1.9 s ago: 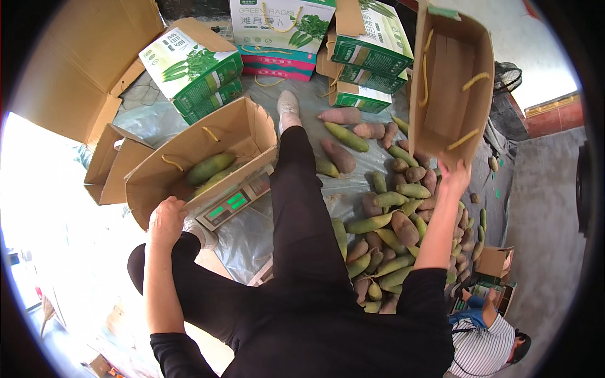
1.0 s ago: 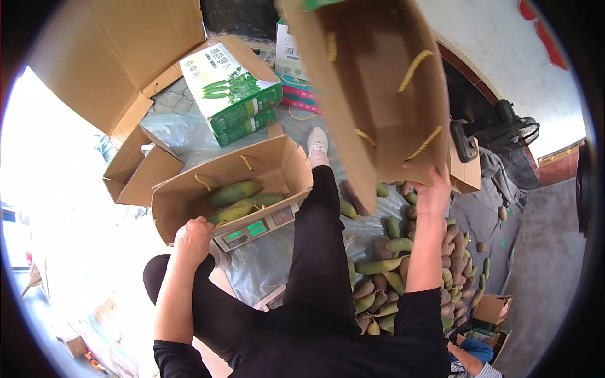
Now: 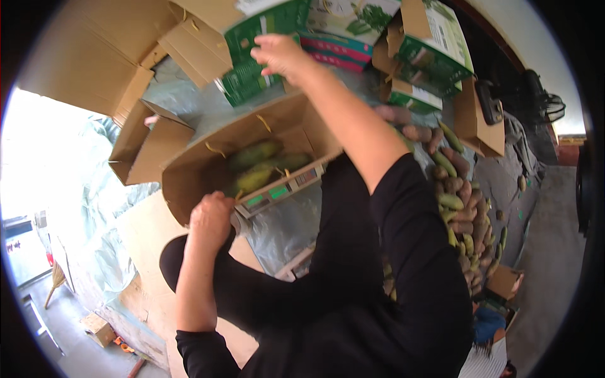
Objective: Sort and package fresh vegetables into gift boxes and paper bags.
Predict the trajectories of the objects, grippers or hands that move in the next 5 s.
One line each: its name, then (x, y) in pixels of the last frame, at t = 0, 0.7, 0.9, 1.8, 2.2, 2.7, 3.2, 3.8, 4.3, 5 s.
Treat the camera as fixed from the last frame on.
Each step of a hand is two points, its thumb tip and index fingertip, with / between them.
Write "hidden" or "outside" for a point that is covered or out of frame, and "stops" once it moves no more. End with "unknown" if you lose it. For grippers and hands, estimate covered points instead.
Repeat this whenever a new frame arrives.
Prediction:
green and white gift box with open lid flap: (241, 33) (241, 48) hidden hidden hidden hidden hidden hidden hidden hidden
large green radish: (380, 239) (380, 239) (375, 228) (414, 172) (323, 127) (278, 154) stops
green radish with thin root: (391, 268) (391, 268) (391, 268) (391, 268) (391, 268) (391, 268) (391, 268) (383, 247) (397, 216) (239, 167)
left hand: (227, 212)/(227, 210) (225, 206)/(226, 198) (225, 207)/(225, 199) (230, 205)/(229, 198) (228, 207)/(227, 200) (228, 206)/(226, 197) (224, 206)/(220, 198) (230, 209)/(228, 200) stops
right hand: (248, 55)/(254, 44) (373, 224)/(382, 216) (364, 231)/(377, 217) (423, 168)/(443, 157) (367, 108)/(385, 83) (384, 143)/(388, 133) (392, 255)/(396, 258) (379, 255)/(386, 256) (399, 217)/(410, 207) (312, 140)/(318, 120)

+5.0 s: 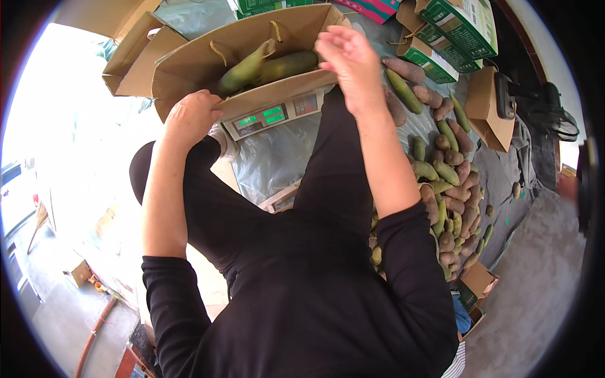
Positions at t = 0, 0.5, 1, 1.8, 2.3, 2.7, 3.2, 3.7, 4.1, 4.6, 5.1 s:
cardboard gift box with yellow rope handles: (248, 61) (262, 64) (272, 61) (252, 65) stops
long tapered green radish: (398, 184) (398, 184) (398, 184) (396, 179) (409, 151) (422, 58) (249, 85) stops
left hand: (218, 113)/(218, 106) (216, 112)/(217, 97) (220, 108)/(220, 90) (228, 109)/(223, 89) (227, 110)/(219, 89) (228, 107)/(220, 87) (226, 101)/(215, 83) unknown
right hand: (325, 43)/(333, 30) (383, 165)/(384, 163) (403, 190)/(408, 190) (405, 177)/(407, 180) (412, 153)/(427, 149) (439, 72)/(463, 61) (310, 41)/(318, 26) (388, 69)/(389, 64) (383, 65)/(383, 60) (367, 49)/(367, 46) (341, 48)/(356, 52)

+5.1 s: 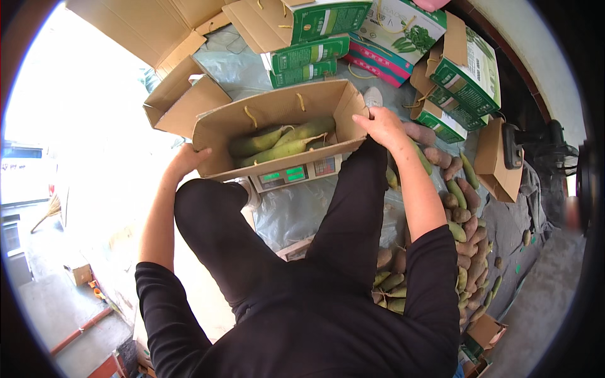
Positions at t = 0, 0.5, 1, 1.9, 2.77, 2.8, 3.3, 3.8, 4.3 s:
cardboard gift box with yellow rope handles: (282, 130) (263, 121) (186, 170) (188, 254) (203, 280) (203, 280) (197, 280) (188, 315) (188, 315)
left hand: (209, 149)/(203, 152) (196, 151)/(193, 153) (156, 220)/(155, 221) (177, 295)/(177, 297) (182, 271)/(176, 264) (190, 256)/(184, 249) (237, 250)/(226, 238) (233, 289)/(227, 282) (222, 269)/(222, 265)
right hand: (356, 119)/(369, 122) (346, 98)/(353, 98) (230, 123)/(236, 121) (209, 207)/(211, 204) (184, 226)/(191, 221) (179, 224)/(186, 219) (395, 143)/(390, 138) (393, 180)/(391, 177) (390, 189)/(388, 184)

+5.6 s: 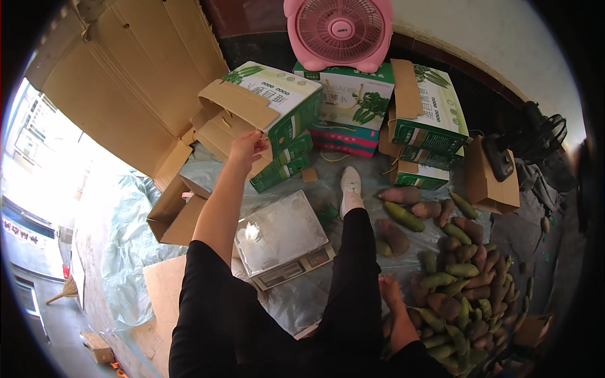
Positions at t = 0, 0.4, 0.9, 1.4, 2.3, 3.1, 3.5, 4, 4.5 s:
green and white gift box with open lid flap: (262, 102) (258, 105) (255, 139) (240, 172) (260, 213) stops
plump green radish: (430, 318) (430, 318) (430, 318) (430, 318) (430, 318) (430, 318) (433, 321) (432, 297) (332, 224)
left hand: (255, 127)/(259, 133) (257, 120)/(258, 122) (218, 162)/(223, 157) (219, 226)/(221, 215) (240, 272)/(246, 259) (233, 274)/(239, 266) (239, 275)/(245, 267) stops
right hand: (380, 280)/(376, 282) (379, 284)/(376, 284) (377, 278)/(376, 281) (381, 286)/(378, 288) (384, 328)/(385, 327) (418, 312)/(418, 305) (418, 312)/(418, 311) (451, 289)/(448, 287) (375, 230)/(361, 222)

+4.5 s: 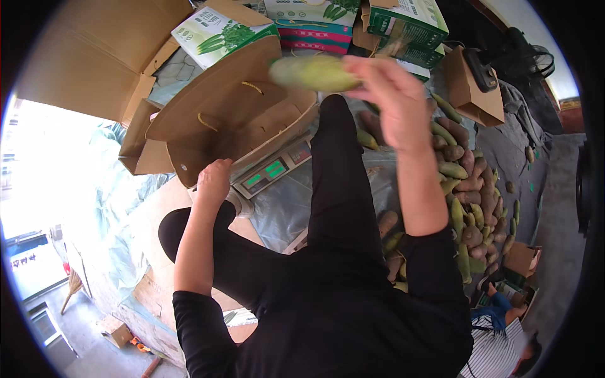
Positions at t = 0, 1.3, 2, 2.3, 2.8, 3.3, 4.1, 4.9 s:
plump green radish: (317, 73) (252, 134) stops
small brown sweet potato: (386, 224) (386, 224) (387, 209) (399, 156) (248, 104) hidden hidden hidden
large reddish-brown sweet potato: (438, 205) (438, 205) (438, 205) (438, 205) (438, 205) (438, 205) (420, 204) (402, 149)
right hand: (366, 69)/(349, 66) (397, 214)/(399, 214) (377, 210)/(388, 204) (392, 160)/(405, 145) (264, 121)/(258, 79) (229, 152)/(223, 127) (418, 217)/(433, 199) (398, 167)/(414, 144)

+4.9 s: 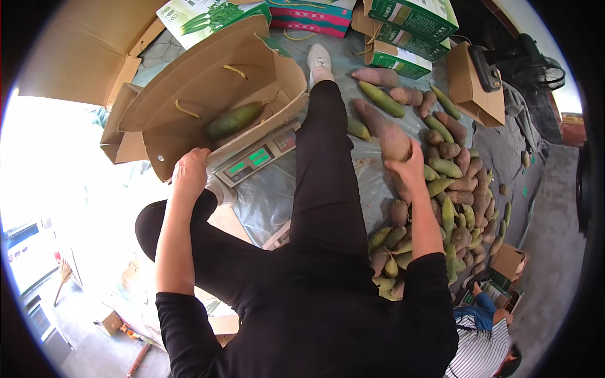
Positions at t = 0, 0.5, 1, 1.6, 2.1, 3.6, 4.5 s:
large reddish-brown sweet potato: (395, 145) (215, 95) hidden hidden hidden (258, 122) (258, 122)
long pale green radish: (428, 255) (428, 255) (428, 255) (428, 255) (428, 255) (254, 101) (225, 110)
right hand: (389, 164)/(409, 140) (244, 116)/(231, 68) (240, 102)/(234, 92) (402, 180)/(400, 176) (385, 250)/(389, 246) (303, 81)/(284, 85) (405, 206)/(404, 207)

